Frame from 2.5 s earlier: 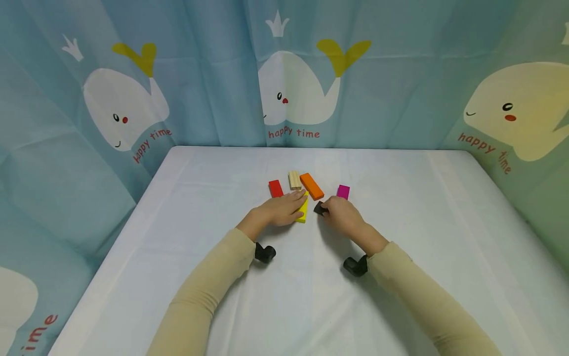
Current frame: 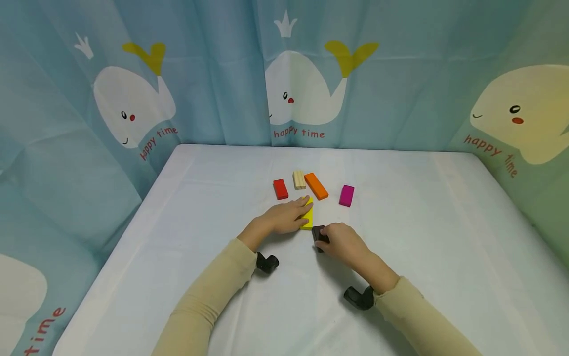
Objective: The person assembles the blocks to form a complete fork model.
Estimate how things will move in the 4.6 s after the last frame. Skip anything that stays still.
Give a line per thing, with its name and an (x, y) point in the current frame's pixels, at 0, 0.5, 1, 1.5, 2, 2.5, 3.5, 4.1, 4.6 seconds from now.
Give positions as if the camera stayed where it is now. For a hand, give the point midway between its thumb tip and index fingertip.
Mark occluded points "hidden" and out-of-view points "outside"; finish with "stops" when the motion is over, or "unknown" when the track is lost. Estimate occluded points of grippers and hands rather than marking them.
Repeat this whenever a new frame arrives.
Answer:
dark brown block: (319, 237) (319, 242) (317, 243) (312, 244) (308, 244) stops
right hand: (329, 244) (329, 249) (327, 249) (323, 250) (318, 251) stops

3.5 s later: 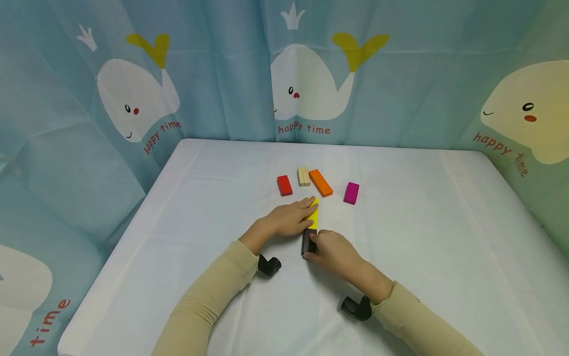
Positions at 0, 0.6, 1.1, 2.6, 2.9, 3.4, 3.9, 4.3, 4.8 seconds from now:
right hand: (319, 251) (319, 251) (319, 249) (321, 238) (322, 225) (323, 214) (326, 206) (330, 201) (335, 196)

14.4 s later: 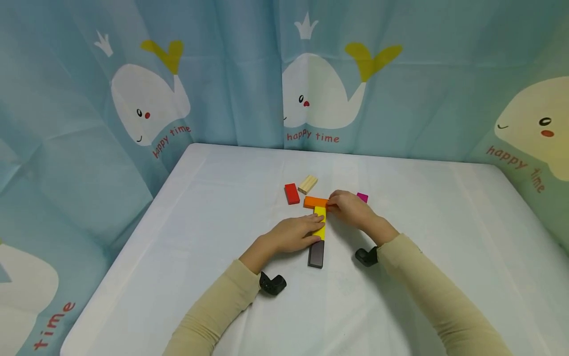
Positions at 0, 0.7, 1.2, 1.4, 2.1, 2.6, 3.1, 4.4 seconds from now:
magenta block: (363, 198) (363, 198) (362, 200) (361, 201) (360, 203) (360, 203) (359, 203) (351, 196)
left hand: (334, 233) (334, 230) (334, 226) (334, 224) (336, 219) unknown
right hand: (338, 208) (338, 209) (345, 204) (351, 201) (373, 209) (373, 213) (373, 211) (363, 205)

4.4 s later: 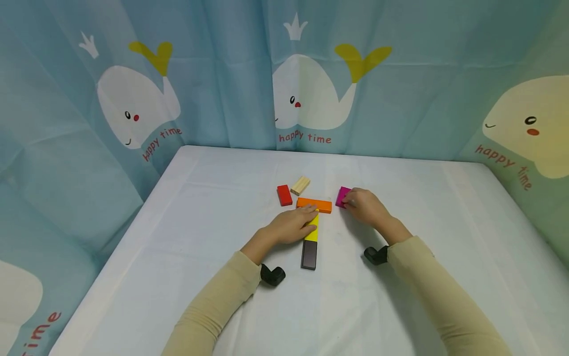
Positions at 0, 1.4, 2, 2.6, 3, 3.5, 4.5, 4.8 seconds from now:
magenta block: (343, 197) (337, 194) (334, 194) (333, 193) stops
right hand: (356, 205) (348, 202) (347, 202) stops

